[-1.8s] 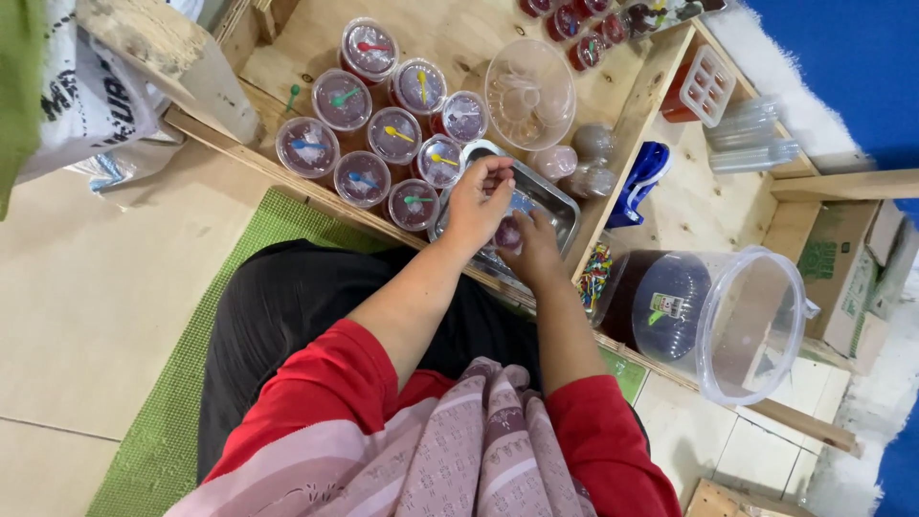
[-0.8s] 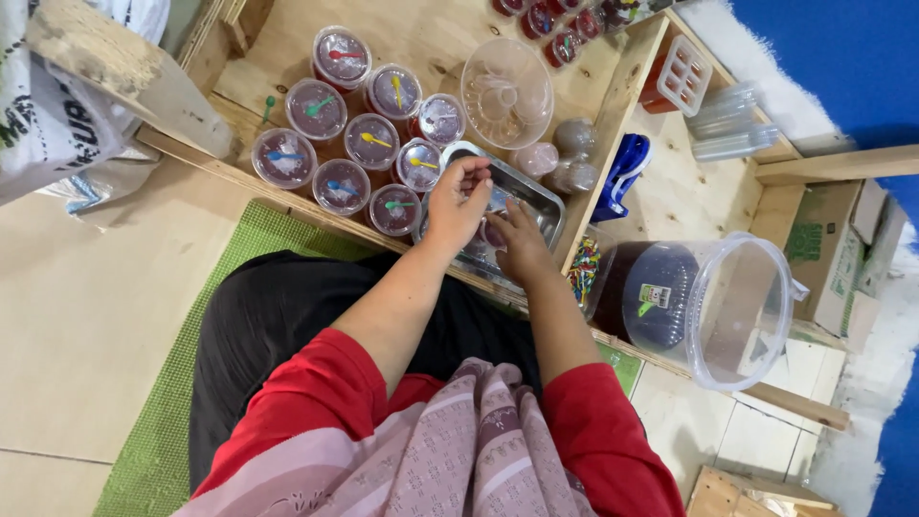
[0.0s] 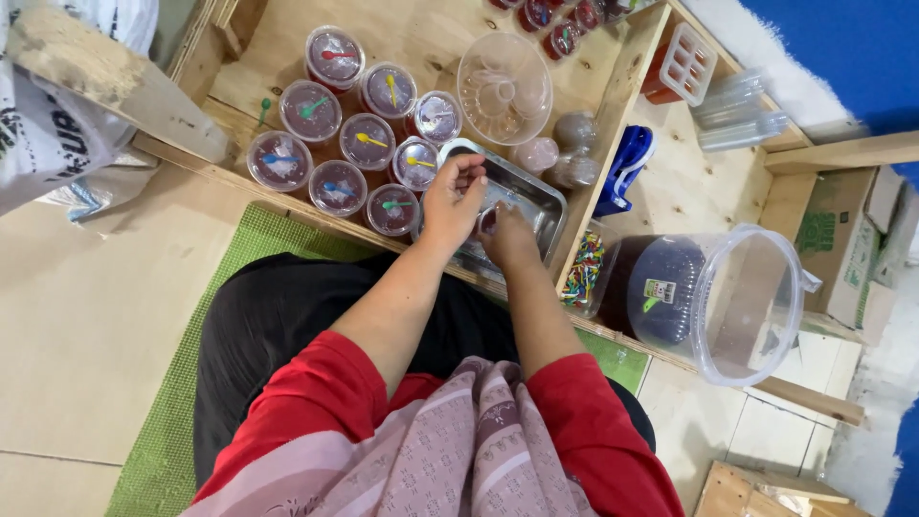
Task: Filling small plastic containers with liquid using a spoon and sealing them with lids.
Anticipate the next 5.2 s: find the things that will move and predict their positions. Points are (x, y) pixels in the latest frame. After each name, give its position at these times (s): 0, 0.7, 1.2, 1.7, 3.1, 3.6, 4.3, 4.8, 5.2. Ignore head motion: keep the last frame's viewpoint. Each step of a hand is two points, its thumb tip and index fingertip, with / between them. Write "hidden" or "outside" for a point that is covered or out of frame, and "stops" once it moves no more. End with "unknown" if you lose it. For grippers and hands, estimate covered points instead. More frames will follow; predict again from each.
small lidded cup of red liquid: (490, 224) (489, 228) (494, 232) hidden (506, 248) (498, 256) stops
left hand: (484, 180)/(482, 161) (492, 194)/(491, 173) (495, 202)/(492, 179) (498, 251)/(498, 224) (511, 230)/(504, 230) (512, 230)/(495, 239) (509, 225)/(495, 238) stops
right hand: (478, 238)/(500, 207) (481, 244)/(499, 202) (486, 259)/(505, 212) (490, 247)/(491, 221) (537, 225)/(523, 223) (524, 228)/(511, 229) (534, 232)/(514, 227) (514, 240)/(502, 235) (480, 273)/(512, 226)

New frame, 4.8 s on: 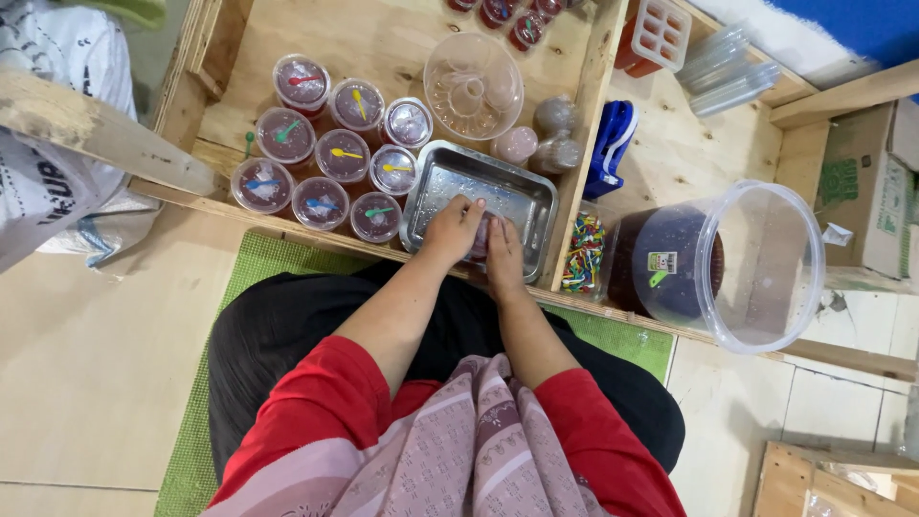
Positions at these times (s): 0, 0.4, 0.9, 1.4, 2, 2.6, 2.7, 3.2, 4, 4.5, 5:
left hand: (481, 201)/(476, 217) (483, 205)/(476, 219) (480, 198)/(471, 198) (517, 251)/(514, 236) (545, 291)/(550, 268) (550, 286)/(553, 263) stops
right hand: (494, 220)/(484, 218) (466, 258)/(489, 206) (477, 249)/(495, 204) (508, 265)/(516, 233) (607, 269)/(608, 263) (589, 275)/(591, 268) (590, 275)/(591, 269) (591, 271)/(595, 267) (601, 266)/(596, 263) (591, 265)/(595, 261) (608, 243)/(608, 241)

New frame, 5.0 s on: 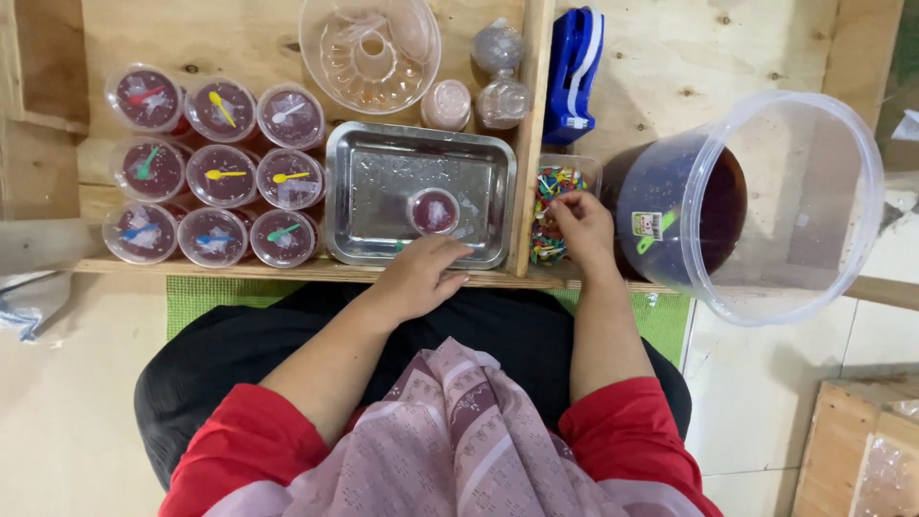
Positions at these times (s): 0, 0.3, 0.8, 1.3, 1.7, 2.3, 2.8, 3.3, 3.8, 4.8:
tiny white plastic spoon: hidden (490, 234) (458, 248) (449, 249) (449, 247) (427, 219) (422, 214) stops
left hand: (466, 277)/(469, 249) (462, 263)/(460, 237) (452, 263)/(447, 251) (438, 247)/(437, 250) (436, 242)/(434, 242) (405, 228)/(403, 210) (408, 233)/(409, 218) (407, 235)/(411, 213) (408, 236)/(408, 209) (403, 228)/(401, 193)
right hand: (555, 205)/(555, 203) (506, 228)/(509, 223) (473, 237)/(478, 237) (463, 252)/(464, 247) (461, 255)/(460, 250) (439, 226)/(443, 221) (436, 220)/(438, 215) (440, 221)/(434, 210) (445, 222)/(434, 209) (451, 215)/(448, 194)

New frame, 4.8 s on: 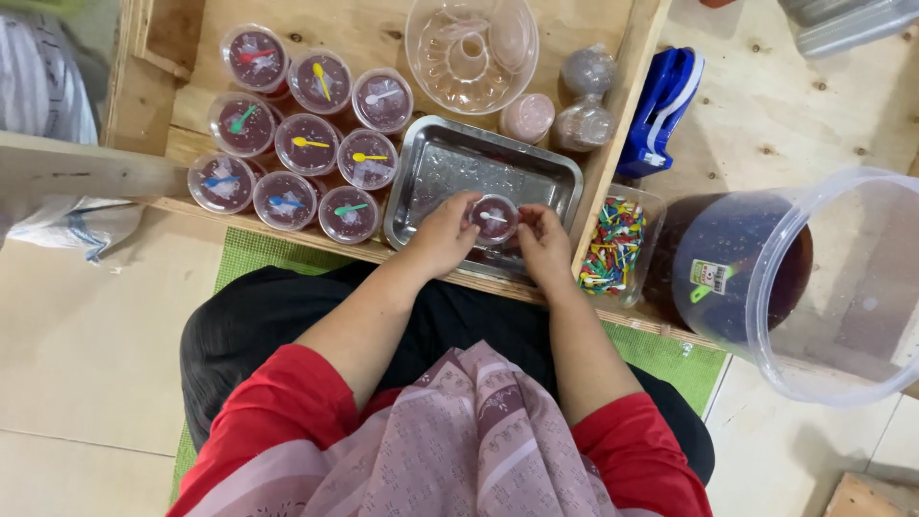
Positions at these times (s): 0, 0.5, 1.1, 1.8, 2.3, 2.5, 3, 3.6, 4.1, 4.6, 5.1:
small lidded cup of red liquid: (492, 220) (500, 218) (424, 193) (262, 176) (255, 179) (251, 178) (240, 183) (240, 162) stops
tiny white plastic spoon: (492, 217) (502, 215) (427, 188) (263, 173) (255, 176) (250, 176) (238, 182) (235, 159) stops
left hand: (475, 233)/(479, 199) (484, 227)/(487, 196) (389, 211)/(382, 171) (208, 195)/(209, 176) (201, 198)/(203, 181) (197, 200)/(200, 181) (210, 198)/(195, 176) (422, 273)/(417, 242) (521, 259)/(519, 231) (492, 212)/(490, 181) (483, 208)/(488, 183)
right hand: (519, 230)/(521, 209) (534, 229)/(539, 212) (468, 209)/(469, 194) (298, 180)/(283, 163) (293, 175)/(281, 158) (292, 179)/(278, 161) (310, 193)/(294, 171) (466, 268)/(467, 247) (532, 249)/(538, 231) (531, 128)/(539, 107) (527, 117)/(541, 77)

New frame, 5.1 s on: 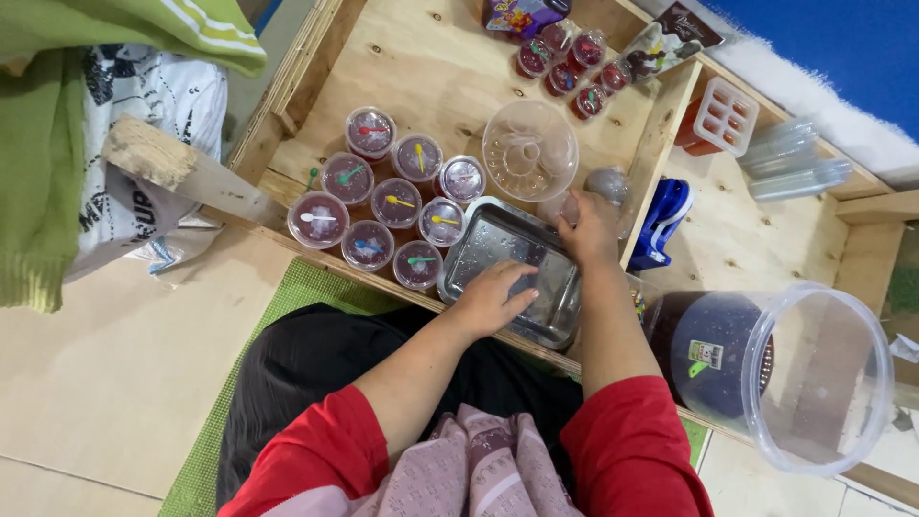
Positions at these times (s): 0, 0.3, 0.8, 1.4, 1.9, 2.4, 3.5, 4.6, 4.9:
small clear plastic cup without lid: (569, 211) (576, 218) (544, 294) (539, 301) (568, 337) (657, 396) (663, 392) (673, 403) (716, 419)
green plastic measuring spoon: (699, 368) (699, 368) (699, 368) (699, 368) (699, 368) (699, 368) (769, 362) (808, 411) (848, 432)
left hand: (534, 289)/(536, 269) (533, 296)/(537, 275) (540, 325)/(530, 264) (541, 335)/(537, 275) (571, 382)/(566, 314) (659, 442)/(663, 365) (658, 436)/(665, 360) (667, 446)/(678, 371) (706, 461)/(731, 384)
right hand: (556, 220)/(571, 192) (571, 228)/(592, 199) (568, 310)/(577, 288) (571, 310)/(568, 296) (590, 340)/(585, 329) (753, 420)/(766, 407) (734, 367)/(731, 354) (881, 433)/(874, 423) outside/(917, 454)

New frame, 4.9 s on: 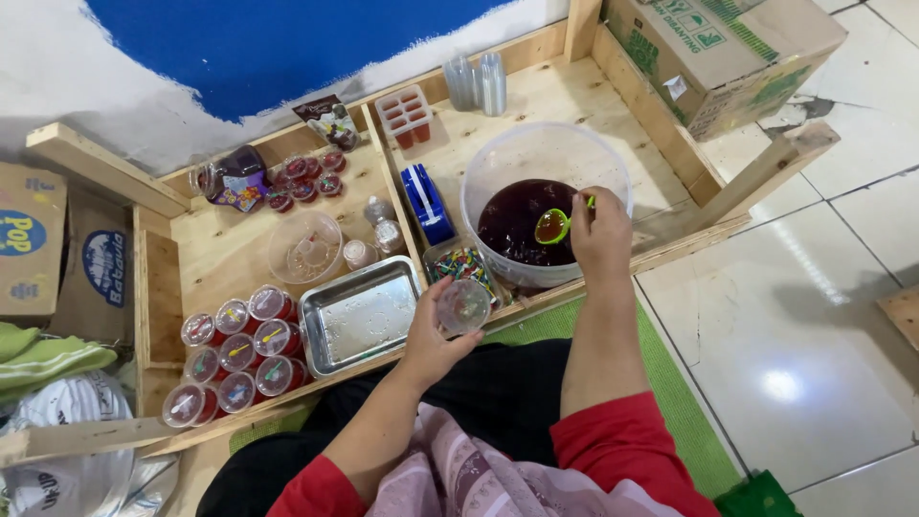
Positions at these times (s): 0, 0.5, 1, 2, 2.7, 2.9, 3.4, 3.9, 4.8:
small clear plastic cup without lid: (462, 306) (514, 211) (518, 201) (518, 208) stops
green plastic measuring spoon: (566, 220) (585, 182) (572, 184) (590, 195) (568, 231) (572, 227) (588, 201) (577, 198) (555, 205)
left hand: (485, 336)/(450, 278) (534, 233)/(499, 189) (545, 214)/(498, 185) (544, 218)/(499, 192) (539, 225)/(504, 197) (537, 227)/(503, 197) (543, 224)/(504, 197) stops
right hand: (578, 196)/(580, 195) (636, 199)/(628, 192) (632, 217)/(623, 210) (601, 204)/(613, 202) (566, 225)/(579, 212) (577, 216)/(593, 208) (607, 209)/(623, 205) (605, 228)/(625, 225) (573, 246)/(586, 244)

